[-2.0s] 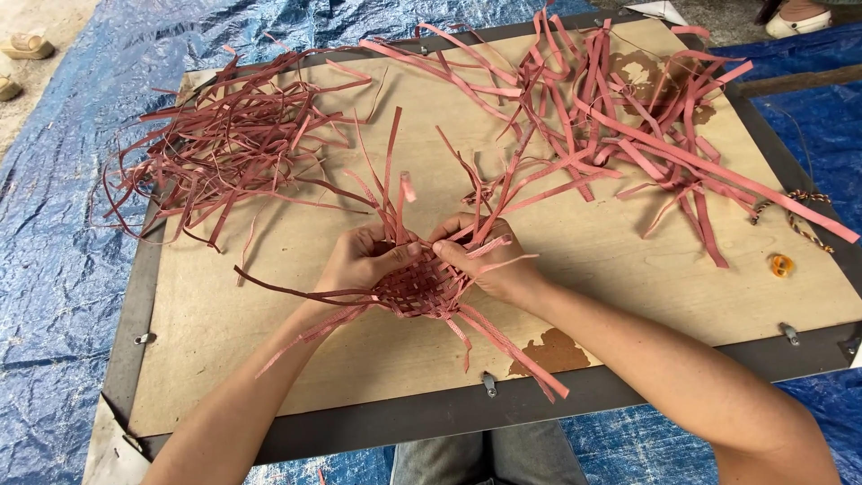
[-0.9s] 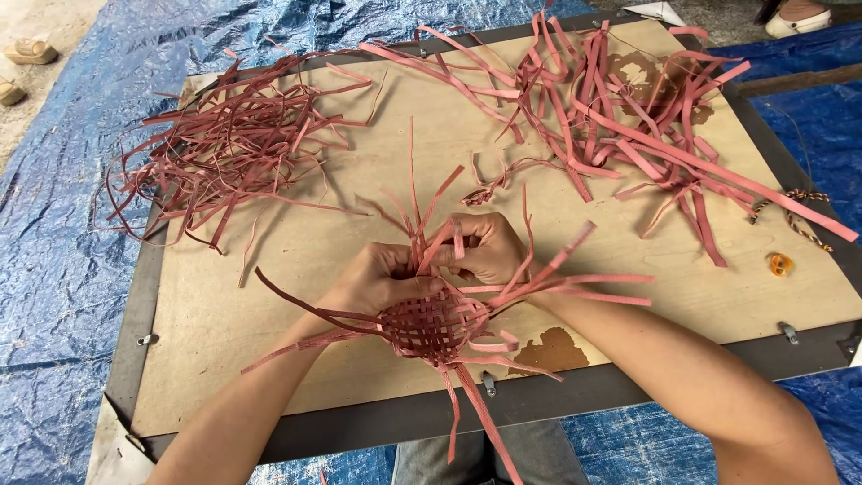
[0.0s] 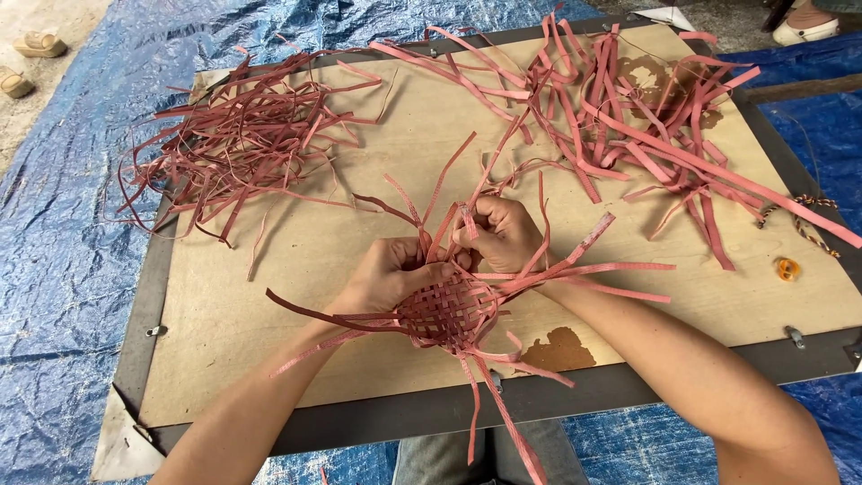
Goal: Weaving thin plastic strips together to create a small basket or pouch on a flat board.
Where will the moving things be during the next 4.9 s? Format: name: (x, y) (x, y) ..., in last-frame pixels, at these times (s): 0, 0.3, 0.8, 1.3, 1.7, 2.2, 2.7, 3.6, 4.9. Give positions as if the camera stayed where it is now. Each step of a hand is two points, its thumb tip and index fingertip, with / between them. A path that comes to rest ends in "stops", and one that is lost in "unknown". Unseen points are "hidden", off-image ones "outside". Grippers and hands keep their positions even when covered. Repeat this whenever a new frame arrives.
left hand: (455, 275)/(450, 280) (450, 272)/(449, 267) (448, 283)/(443, 287) (452, 285)/(444, 289) (452, 284)/(450, 281) (451, 279)/(437, 286) (448, 268)/(440, 287) (448, 273)/(441, 290) (445, 266)/(433, 290)
right hand: (462, 231)/(463, 233) (459, 231)/(457, 228) (466, 280)/(454, 259) (454, 282)/(448, 263) (463, 292)/(460, 282) (445, 262)/(456, 261) (450, 277)/(453, 260) (460, 264)/(456, 259) (456, 273)/(451, 259)

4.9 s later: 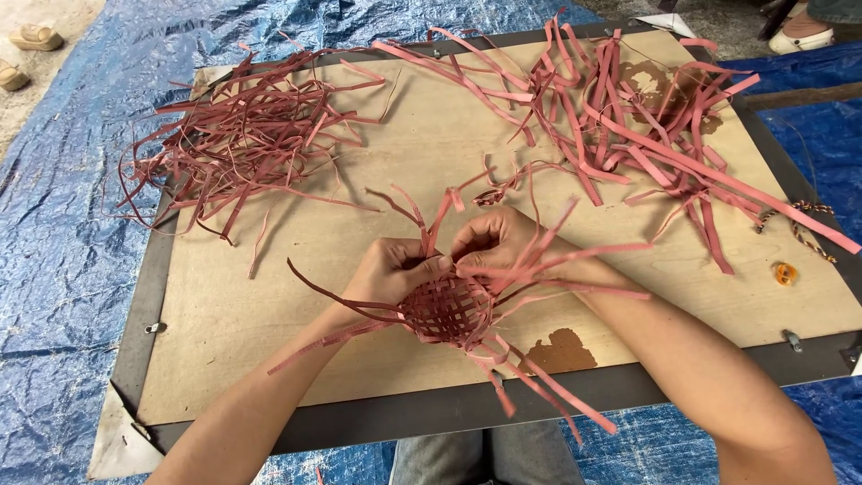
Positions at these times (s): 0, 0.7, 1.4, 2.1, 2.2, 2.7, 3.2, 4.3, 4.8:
small woven red basket: (446, 309) (437, 306) (441, 281) (442, 285) (442, 284) (444, 270) (450, 271) (453, 232) (443, 241)
left hand: (449, 265)/(437, 288) (448, 262)/(443, 274) (433, 240)/(436, 241) (434, 241)/(429, 236) (436, 241)/(430, 235) (421, 230)/(434, 212) (426, 242)/(430, 223) (398, 230)/(417, 192) (387, 205)/(420, 191)
right hand: (459, 272)/(453, 258) (453, 272)/(450, 255) (462, 245)/(462, 237) (459, 246)/(460, 242) (459, 247)/(455, 237) (465, 239)/(459, 220) (472, 235)/(468, 227) (486, 208)/(484, 195) (473, 226)/(469, 210)

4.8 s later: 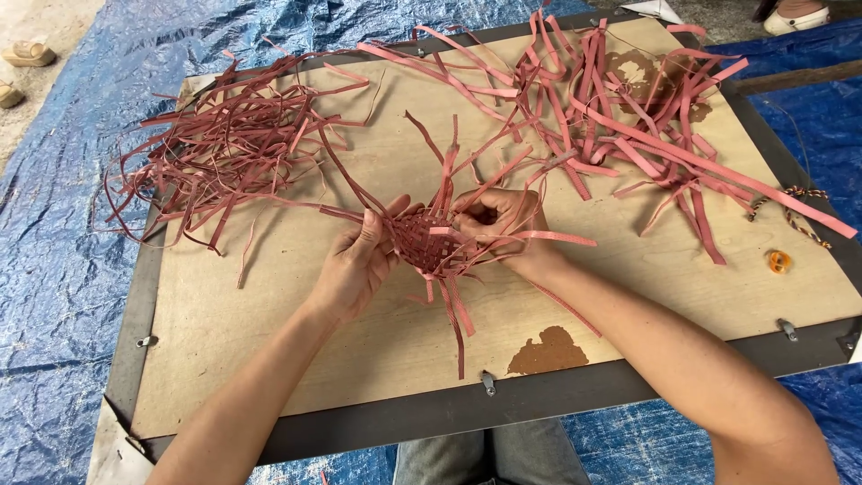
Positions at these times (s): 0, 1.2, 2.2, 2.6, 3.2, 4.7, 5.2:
left hand: (369, 209)/(404, 194) (399, 227)/(411, 220) (405, 239)/(415, 231) (401, 240)/(408, 221) (404, 242)/(410, 231) (386, 221)/(384, 240) (388, 230)/(383, 247)

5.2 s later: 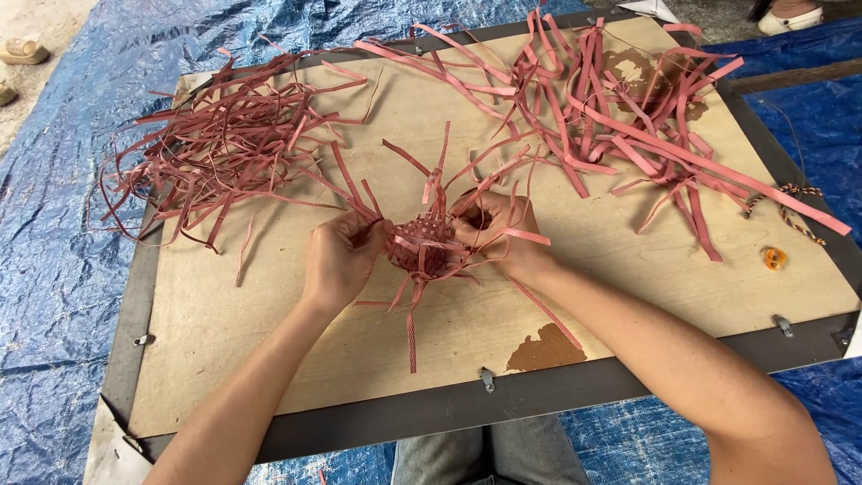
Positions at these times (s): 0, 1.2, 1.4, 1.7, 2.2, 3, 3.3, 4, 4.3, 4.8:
small woven red basket: (424, 248) (433, 253) (429, 256) (431, 260) (430, 262) (432, 263) (434, 260) (430, 270) stops
left hand: (385, 228)/(381, 245) (394, 243)/(407, 227) (396, 244)/(412, 207) (403, 250)/(416, 199) (411, 246)/(430, 235) (428, 229)/(424, 228) (433, 242)/(424, 243) (433, 238)/(424, 246) (427, 234)/(416, 254) (421, 239)/(424, 237)
right hand: (456, 224)/(452, 217) (455, 228)/(455, 215) (452, 233)/(451, 213) (457, 237)/(449, 228) (453, 239)/(446, 223) (441, 237)/(439, 223) (446, 227)/(446, 210) (438, 240)/(442, 219) (429, 243)/(436, 225) (440, 243)/(450, 240)

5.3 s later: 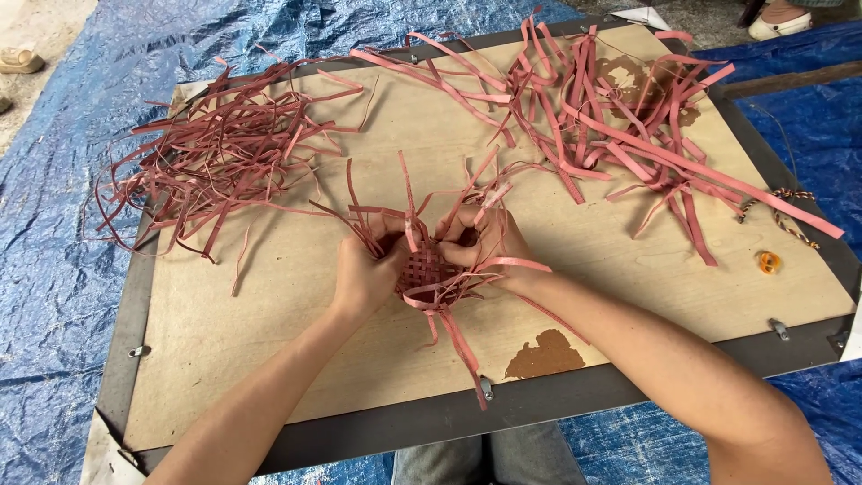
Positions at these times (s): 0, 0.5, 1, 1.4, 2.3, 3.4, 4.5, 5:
small woven red basket: (427, 273) (429, 275) (426, 274) (429, 271) (432, 273) (434, 280) (430, 308) (433, 307)
left hand: (414, 242)/(417, 234) (422, 247)/(419, 239) (422, 227)/(417, 234) (414, 228)/(387, 245) (425, 235)/(422, 233) (430, 251)/(424, 243) (416, 277)/(414, 269) (422, 278)/(406, 273)
right hand: (440, 248)/(446, 245) (446, 244)/(441, 236) (442, 251)/(447, 247) (441, 247)/(447, 242) (446, 228)/(447, 249) (464, 218)/(470, 217) (320, 220)/(325, 215) (397, 147)/(397, 151)

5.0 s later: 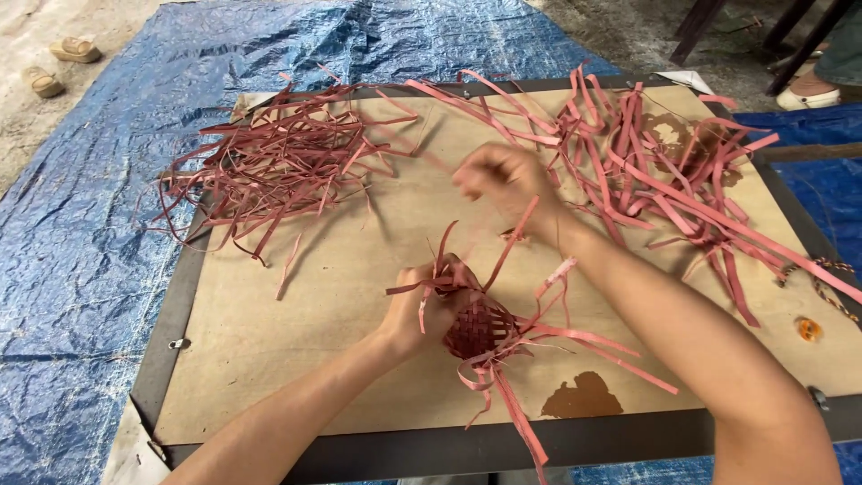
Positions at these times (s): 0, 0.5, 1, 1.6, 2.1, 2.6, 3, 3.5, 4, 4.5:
long thin red strip: (428, 158) (693, 57) outside (660, 280) (658, 287) (642, 301) (642, 286) (667, 359) (679, 354) (681, 355)
left hand: (471, 299)/(457, 293) (476, 299)/(477, 294) (474, 294)/(477, 285) (479, 289)/(479, 285) (474, 288)/(474, 275) (479, 290)/(477, 283) (479, 283)/(462, 268) (474, 286)/(467, 285) (466, 278)/(469, 272) (474, 293)/(466, 275)
right hand: (464, 172)/(462, 175) (764, 86)/(784, 110) (684, 175)/(678, 154) (489, 279)/(489, 269) (515, 271)/(498, 271) (508, 271)/(493, 270) (501, 285)/(488, 285) (502, 286)/(493, 280) (504, 280)/(499, 277) (502, 278)/(497, 272)

